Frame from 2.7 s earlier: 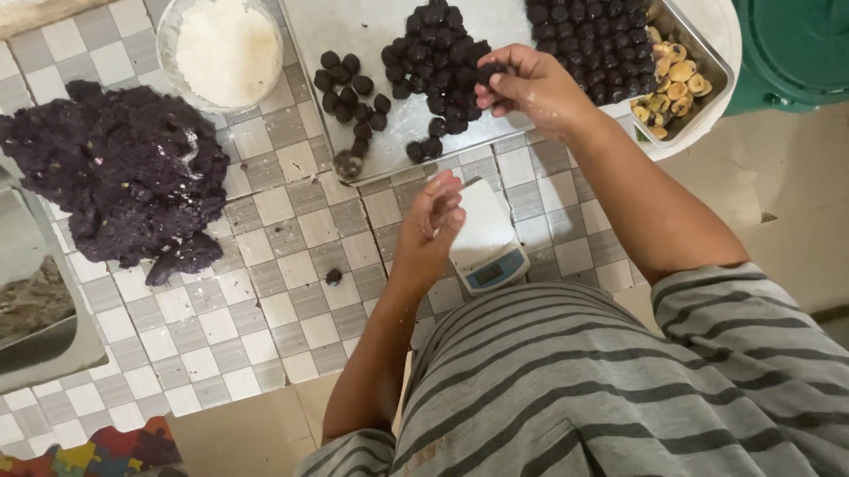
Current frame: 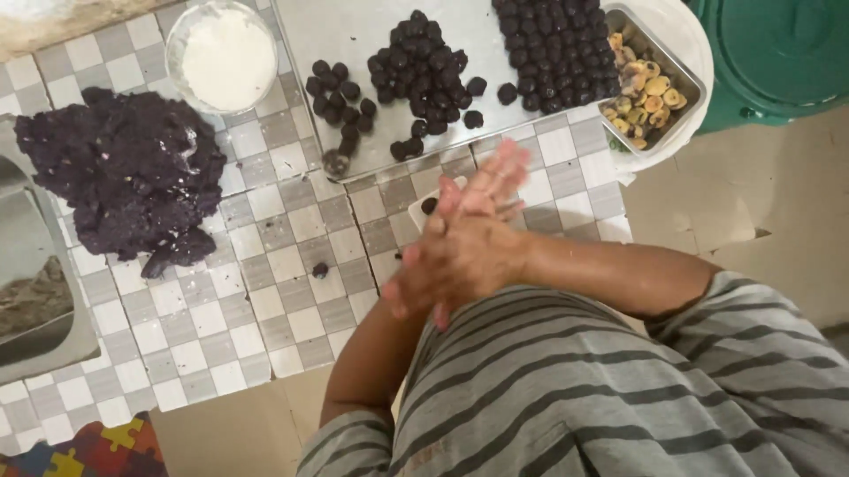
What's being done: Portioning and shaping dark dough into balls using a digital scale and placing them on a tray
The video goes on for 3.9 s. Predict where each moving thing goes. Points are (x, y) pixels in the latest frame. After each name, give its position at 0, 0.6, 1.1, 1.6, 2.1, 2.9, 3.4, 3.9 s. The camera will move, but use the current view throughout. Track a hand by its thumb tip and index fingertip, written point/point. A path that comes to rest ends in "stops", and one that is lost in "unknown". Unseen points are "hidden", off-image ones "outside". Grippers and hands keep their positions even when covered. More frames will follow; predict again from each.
dark dough ball: (507, 93) (506, 103) (489, 77) (470, 49) (448, 17) hidden hidden hidden
dark dough ball: (476, 86) (476, 86) (476, 86) (476, 86) (476, 86) (473, 94) (452, 58) (426, 15)
left hand: (442, 179)/(482, 133) outside outside (459, 42)/(502, 33) outside outside (448, 5)/outside outside
right hand: (411, 180)/(398, 236) (506, 116)/(503, 85) (507, 89)/(503, 30) (467, 96)/outside (496, 40)/outside (475, 109)/(473, 77) (437, 99)/outside outside

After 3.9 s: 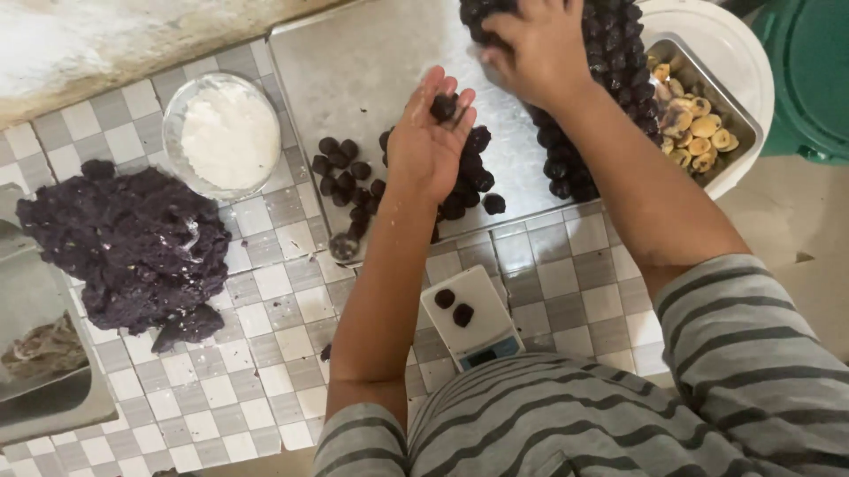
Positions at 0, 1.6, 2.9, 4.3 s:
dark dough ball: (494, 204) (494, 204) (447, 232) hidden
left hand: (428, 82)/(443, 72) (393, 162)/(382, 130) (371, 286)/(420, 212) (460, 306)/(438, 286)
right hand: (489, 46)/(490, 25) (486, 161)/(501, 123) (510, 191)/(483, 143) (391, 476)/(368, 450)

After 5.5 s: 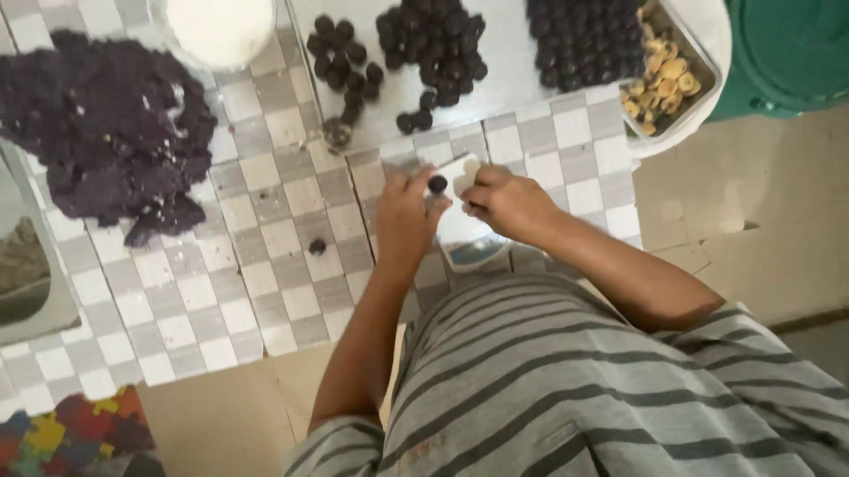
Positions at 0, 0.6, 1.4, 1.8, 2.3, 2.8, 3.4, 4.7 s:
left hand: (448, 199)/(429, 164) (462, 24)/outside outside outside outside (379, 100)/(380, 70) (405, 128)/(474, 101) (474, 214)/(467, 174)
right hand: (471, 200)/(470, 194) outside outside outside outside (457, 67)/(458, 56) (410, 175)/(385, 108) (483, 54)/(478, 31)

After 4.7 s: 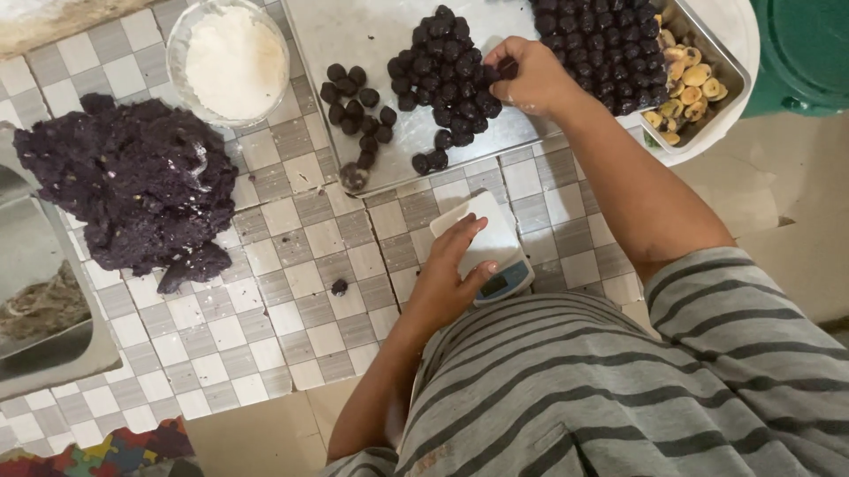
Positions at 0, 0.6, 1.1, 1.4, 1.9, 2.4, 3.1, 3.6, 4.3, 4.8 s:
dark dough ball: hidden (467, 242) (467, 242) (467, 242) (467, 242) (462, 237) (396, 273) (413, 302) hidden hidden
dark dough ball: (505, 69) (496, 70) (498, 69) (499, 71) (504, 70) (501, 86) (474, 252) stops
dark dough ball: hidden hidden hidden hidden hidden hidden (565, 181) (505, 227) (505, 312) (475, 276)
left hand: (492, 264)/(484, 220) (492, 263)/(484, 219) (488, 263)/(479, 220) (487, 264)/(479, 221) (483, 260)/(474, 218) (463, 242)/(464, 223) (404, 277)/(397, 259) (422, 306)/(413, 291) (395, 301)/(415, 266) (381, 276)/(459, 275)
right hand: (495, 91)/(489, 69) (494, 89)/(483, 68) (500, 78)/(486, 63) (488, 91)/(484, 67) (498, 94)/(490, 68) (478, 105)/(487, 91) (548, 202)/(544, 177) (505, 245)/(487, 222) (508, 323)/(470, 292) (383, 367)/(398, 324)

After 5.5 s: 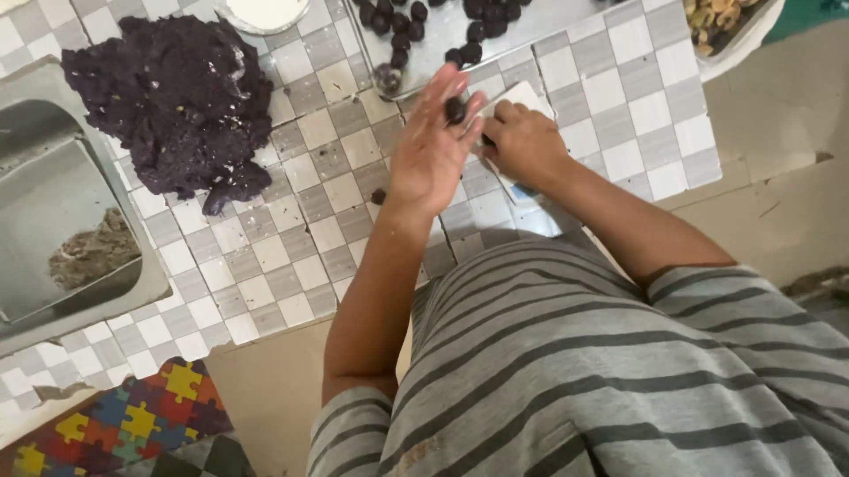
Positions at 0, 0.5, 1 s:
dark dough ball: (455, 110) (549, 28) (549, 28)
left hand: (435, 101)/(450, 67) (531, 59)/(486, 31) (529, 126)/(609, 26)
right hand: (487, 151)/(489, 128) (520, 165)/(528, 74) (549, 90)/(579, 0)

